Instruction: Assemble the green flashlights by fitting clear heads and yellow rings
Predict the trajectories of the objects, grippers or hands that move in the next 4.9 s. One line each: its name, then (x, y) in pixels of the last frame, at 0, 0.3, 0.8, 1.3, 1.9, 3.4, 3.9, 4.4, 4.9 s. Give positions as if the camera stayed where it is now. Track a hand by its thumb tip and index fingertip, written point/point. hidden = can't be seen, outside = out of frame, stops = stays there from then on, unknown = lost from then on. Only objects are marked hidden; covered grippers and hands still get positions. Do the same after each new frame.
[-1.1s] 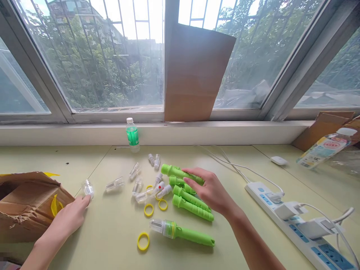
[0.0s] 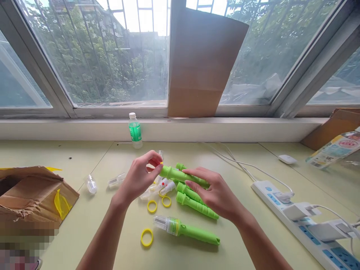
thin yellow rubber ring: (161, 164) (163, 163) (164, 165) (164, 163) (162, 167) (165, 159) stops
left hand: (164, 166)/(163, 165) (165, 166)/(163, 161) (167, 168)/(168, 165) (165, 163)/(166, 162) (168, 173)/(161, 170) (172, 171)/(163, 164) stops
right hand: (188, 182)/(181, 173) (190, 180)/(183, 171) (189, 180)/(183, 172) (190, 180)/(183, 171) (190, 181)/(182, 171) (193, 174)/(187, 168) (194, 170)/(185, 170) (194, 169)/(192, 182) (192, 170)/(183, 169)

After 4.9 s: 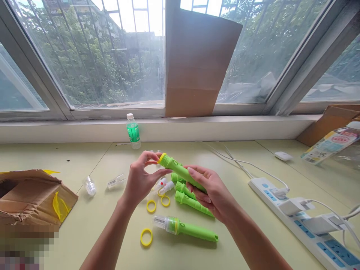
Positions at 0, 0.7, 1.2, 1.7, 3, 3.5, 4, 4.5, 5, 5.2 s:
green flashlight body: (183, 173) (183, 175) (184, 178) (186, 180) (191, 184) (192, 184) stops
thin yellow rubber ring: (162, 158) (163, 157) (164, 156) (168, 159) (173, 160) (173, 160) (173, 160) (173, 162) (173, 162) (175, 158)
left hand: (171, 171)/(160, 162) (173, 172)/(159, 162) (172, 171)/(161, 162) (173, 174)/(164, 164) (176, 173)/(170, 164) (175, 172)/(169, 166) (175, 172)/(169, 167) (175, 172)/(169, 169) (174, 174)/(170, 170) (175, 173)/(169, 176)
right hand: (189, 169)/(181, 168) (186, 172)/(183, 183) (187, 171)/(179, 183) (185, 170)/(179, 186) (184, 178)/(183, 181) (185, 178)/(189, 181) (186, 177)/(188, 183) (188, 175)/(185, 185) (189, 173)/(185, 187) (193, 169)/(187, 182)

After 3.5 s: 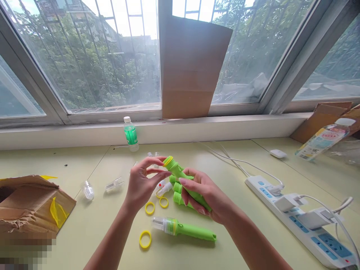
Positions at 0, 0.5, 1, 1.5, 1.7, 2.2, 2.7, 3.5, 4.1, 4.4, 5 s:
left hand: (171, 173)/(164, 167) (170, 173)/(165, 168) (171, 173)/(165, 170) (170, 175)/(165, 172) (170, 174)/(165, 177) (172, 173)/(168, 162) (167, 170)/(165, 167) (167, 169)/(167, 165) (167, 170)/(167, 170) (166, 168)/(169, 166) (168, 172)/(168, 170)
right hand: (180, 179)/(184, 181) (181, 177)/(184, 183) (183, 175)/(180, 185) (184, 173)/(180, 187) (187, 169)/(183, 182) (187, 170)/(185, 182) (184, 172)/(183, 185) stops

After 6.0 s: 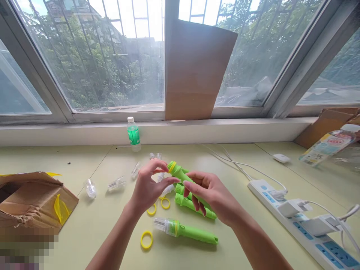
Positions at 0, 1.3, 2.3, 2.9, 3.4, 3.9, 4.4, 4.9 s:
thin yellow rubber ring: (172, 167) (175, 167) (175, 166) (178, 167) stops
left hand: (178, 179)/(168, 173) (176, 178)/(171, 173) (177, 176)/(172, 171) (178, 178)/(174, 172) stops
right hand: (184, 184)/(182, 186) (186, 179)/(184, 185) (188, 174)/(185, 191) (189, 177)/(185, 188) (188, 181)/(185, 190) (188, 179)/(190, 185) (183, 181)/(181, 185) (186, 176)/(183, 188)

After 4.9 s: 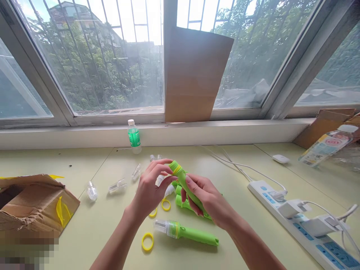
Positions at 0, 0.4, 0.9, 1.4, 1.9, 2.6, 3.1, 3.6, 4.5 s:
right hand: (186, 178)/(183, 190) (183, 182)/(184, 185) (181, 184)/(184, 185) (183, 182)/(181, 184) (184, 180)/(183, 188) (181, 184)/(181, 183) (182, 181)/(180, 183) (187, 175)/(187, 192) (183, 182)/(182, 184)

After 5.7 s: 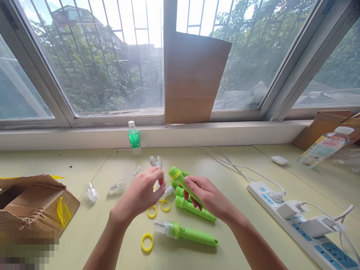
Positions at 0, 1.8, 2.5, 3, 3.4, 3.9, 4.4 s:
thin yellow rubber ring: (176, 175) (176, 180) (176, 183) (177, 183) (180, 179) stops
white LED light module: (168, 192) hidden (163, 180) (162, 174) (165, 169) (164, 171) (165, 172)
clear plastic flashlight head: hidden hidden (146, 199) (146, 199) (149, 196) (151, 194) (145, 179)
right hand: (185, 178)/(187, 195) (184, 182)/(189, 196) (183, 187)/(180, 183) (183, 183)/(183, 197) (187, 178)/(188, 194) stops

